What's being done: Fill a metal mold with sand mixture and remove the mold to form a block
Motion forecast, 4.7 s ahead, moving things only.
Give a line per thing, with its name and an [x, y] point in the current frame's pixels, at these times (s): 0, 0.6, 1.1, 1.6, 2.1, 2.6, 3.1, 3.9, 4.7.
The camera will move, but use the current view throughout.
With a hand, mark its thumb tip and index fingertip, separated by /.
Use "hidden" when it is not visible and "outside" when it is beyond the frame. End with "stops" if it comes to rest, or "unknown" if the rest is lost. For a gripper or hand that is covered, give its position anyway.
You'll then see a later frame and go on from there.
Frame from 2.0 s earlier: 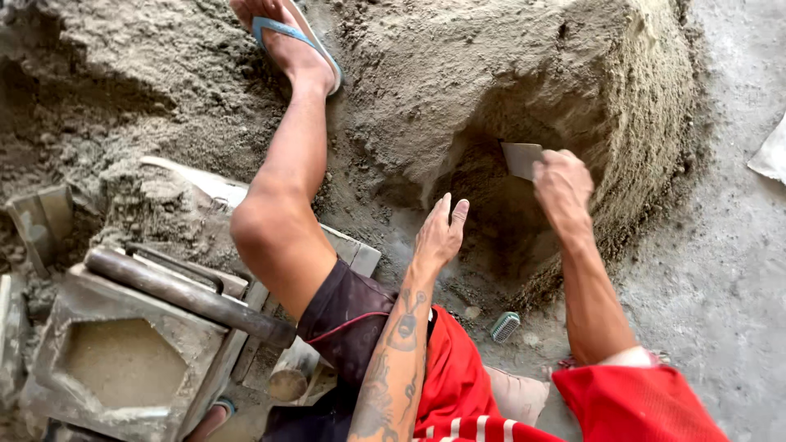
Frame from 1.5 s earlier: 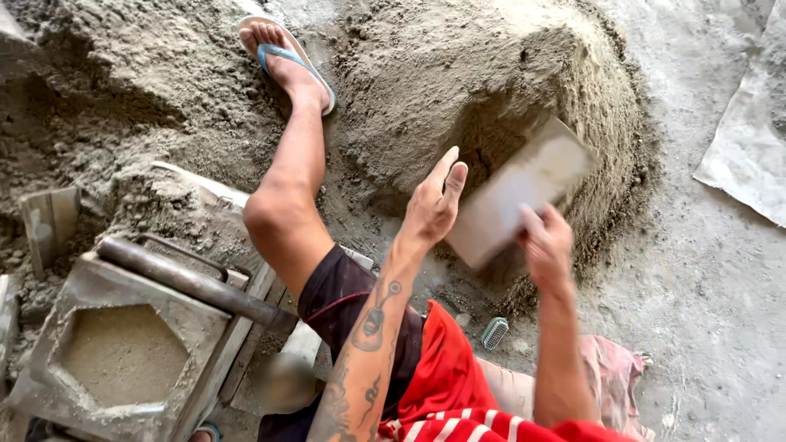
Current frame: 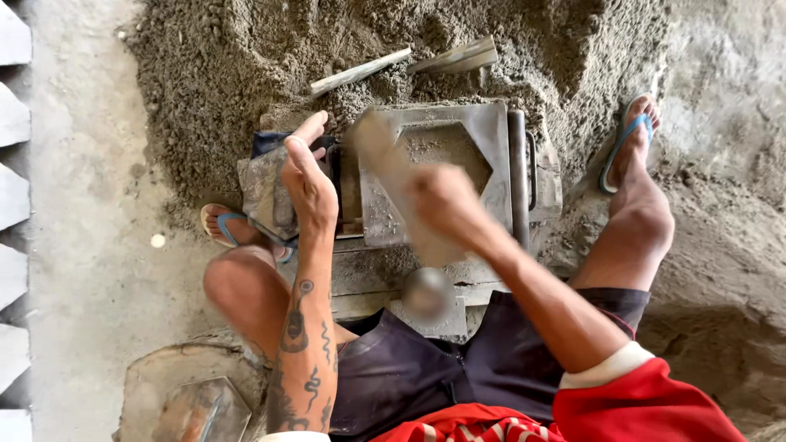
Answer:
flat metal scraper plate: [403, 184] [391, 204] [404, 198] [666, 198] outside [714, 377] [731, 367] [694, 393] [471, 366]
left hand: [297, 142]/[325, 114] [295, 157]/[325, 127] [306, 168]/[336, 133] [647, 222]/[644, 150] [755, 342]/[731, 312] [695, 311]/[653, 287] [673, 310]/[634, 287] [656, 324]/[625, 305] [656, 325]/[620, 304]
right hand: [423, 186]/[423, 196] [404, 201]/[405, 207] [420, 194]/[423, 208] [669, 230]/[673, 216] outside [714, 387]/[703, 366] [732, 394]/[721, 382] [680, 405]/[677, 401] [476, 374]/[462, 372]

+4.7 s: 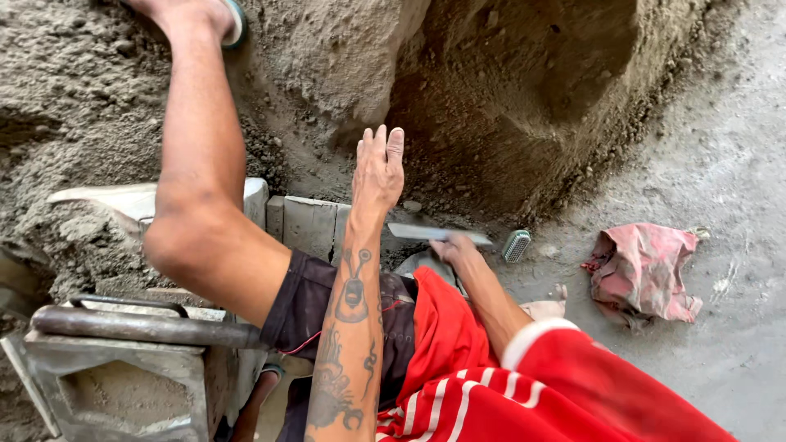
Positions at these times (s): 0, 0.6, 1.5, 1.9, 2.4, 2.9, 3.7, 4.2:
flat metal scraper plate: [438, 233] [438, 226] [474, 120] [311, 109] [114, 321] outside [119, 381] [122, 339]
left hand: [400, 131]/[381, 127] [407, 138]/[391, 135] [376, 116]/[370, 96] [61, 244]/[93, 130] outside outside/[71, 436] outside outside
right hand: [448, 230]/[444, 237] [437, 236]/[432, 239] [471, 142]/[483, 125] [333, 141]/[335, 123] [154, 334]/[142, 320] [74, 439]/outside [120, 399]/[146, 351] [110, 361]/[158, 321]

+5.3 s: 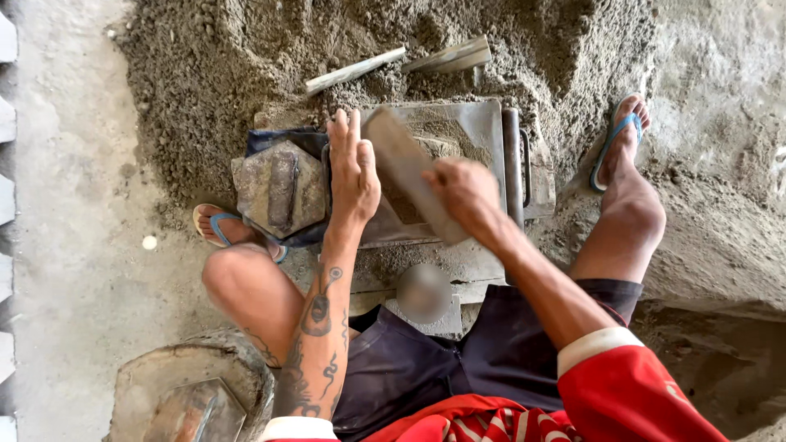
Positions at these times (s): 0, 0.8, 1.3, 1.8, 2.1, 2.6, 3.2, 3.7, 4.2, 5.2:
flat metal scraper plate: [415, 174] [471, 162] [473, 175] [461, 170] [621, 252] [630, 378] [640, 364] stops
left hand: [361, 143]/[353, 108] [403, 153]/[393, 117] [401, 154]/[385, 120] [469, 133]/[458, 93] [743, 248]/[721, 185] [697, 327]/[675, 310] [751, 401]/[750, 379] [685, 282]/[699, 239] [385, 164]/[349, 141] [360, 151]/[357, 110]
right hand: [425, 186]/[434, 190] [483, 161]/[482, 186] [473, 168]/[479, 194] [481, 177]/[470, 185] [677, 267]/[662, 296] [653, 380]/[639, 392] [749, 379]/[704, 353] [734, 237]/[673, 202] [440, 161]/[480, 131] [483, 126]/[470, 90]

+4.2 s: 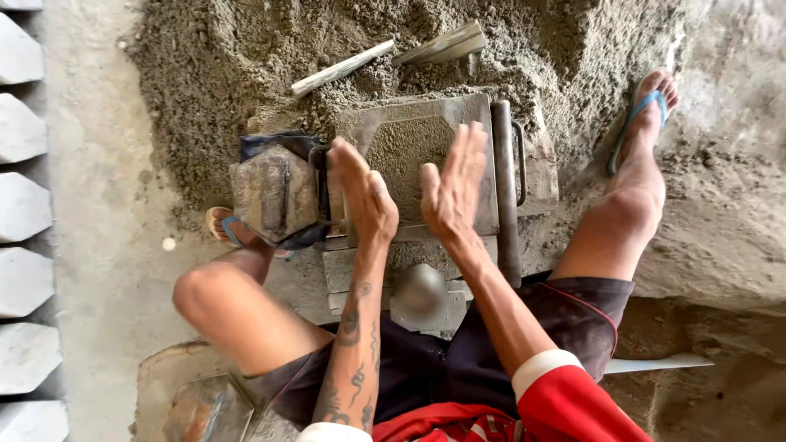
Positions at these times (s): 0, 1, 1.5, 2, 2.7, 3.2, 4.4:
hexagonal press lid: [275, 194] [275, 194] [275, 194] [275, 194] [250, 186] [270, 193] [407, 170]
left hand: [373, 165]/[334, 144] [344, 155]/[339, 113] [338, 177]/[319, 130] [458, 221]/[461, 156] [277, 192]/[240, 184] [295, 201]/[264, 193] [399, 188]/[402, 154]
right hand: [431, 160]/[472, 125] [469, 123]/[455, 84] [491, 151]/[497, 109] [522, 158]/[454, 133] [275, 180]/[263, 174] [280, 184]/[267, 183] [426, 186]/[417, 153]

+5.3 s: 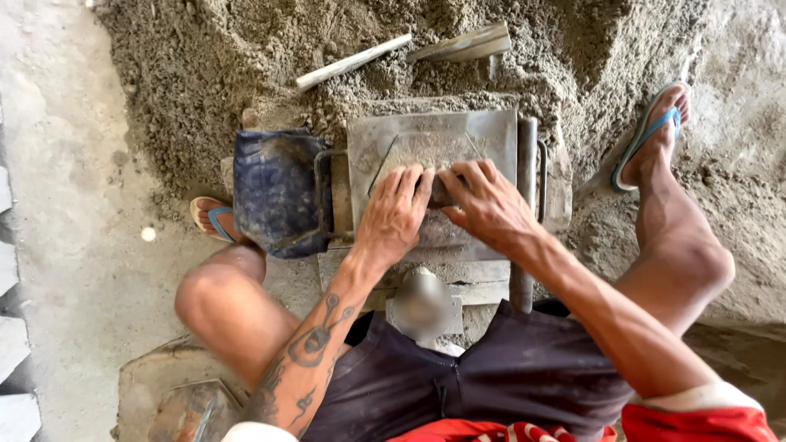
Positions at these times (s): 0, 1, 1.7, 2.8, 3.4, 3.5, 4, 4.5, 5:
metal rod: [524, 211] [539, 213] [468, 232] [483, 239] [471, 315] [465, 310] [452, 204] [460, 239] [467, 246]
left hand: [415, 195]/[432, 173] [405, 217]/[405, 148] [404, 225]/[403, 150] [397, 229]/[399, 153] [397, 228]/[399, 151] [391, 221]/[393, 147] [399, 225]/[399, 150] stops
right hand: [449, 208]/[443, 174] [542, 207]/[521, 240] [466, 215]/[455, 263] [486, 243]/[474, 288] [469, 313]/[478, 361] [463, 305]/[472, 357] [447, 238]/[437, 276] [461, 246]/[457, 291] [467, 245]/[459, 291]

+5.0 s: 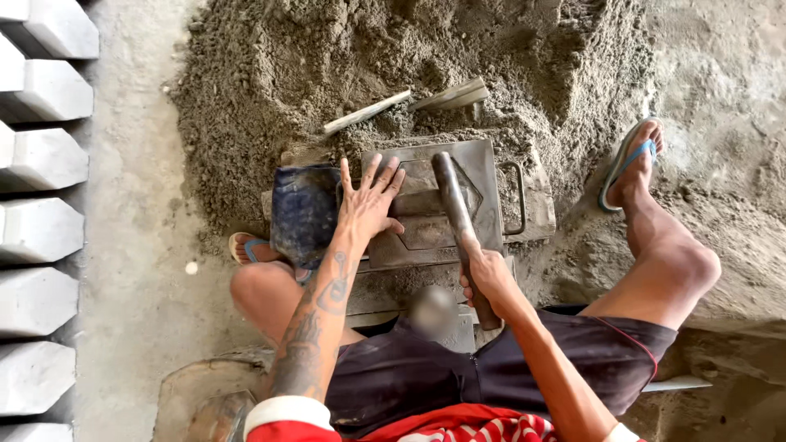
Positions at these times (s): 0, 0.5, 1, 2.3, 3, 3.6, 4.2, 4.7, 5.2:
square metal mold with handles: [431, 204] [431, 204] [431, 204] [433, 195] [447, 303] [443, 301] [441, 292] stops
hexagonal press lid: [429, 204] [429, 204] [429, 204] [429, 204] [447, 305] [450, 325] [450, 325] [448, 313] [442, 313]
metal rod: [465, 239] [427, 234] [459, 240] [549, 192] stops
left hand: [404, 233]/[403, 174] [409, 230]/[401, 176] [409, 226]/[399, 174] [347, 175]/[335, 172] [352, 289]/[361, 301] [366, 289]/[374, 302] [385, 282]/[368, 289] [446, 328]/[444, 304] [442, 328]/[441, 302]
right hand: [463, 235]/[461, 276] [429, 233]/[426, 274] [459, 236]/[456, 273] [538, 187]/[550, 179] [508, 250]/[504, 255] [501, 269]/[497, 271] [491, 272]/[490, 263] [462, 335]/[452, 300] [461, 329]/[448, 300]

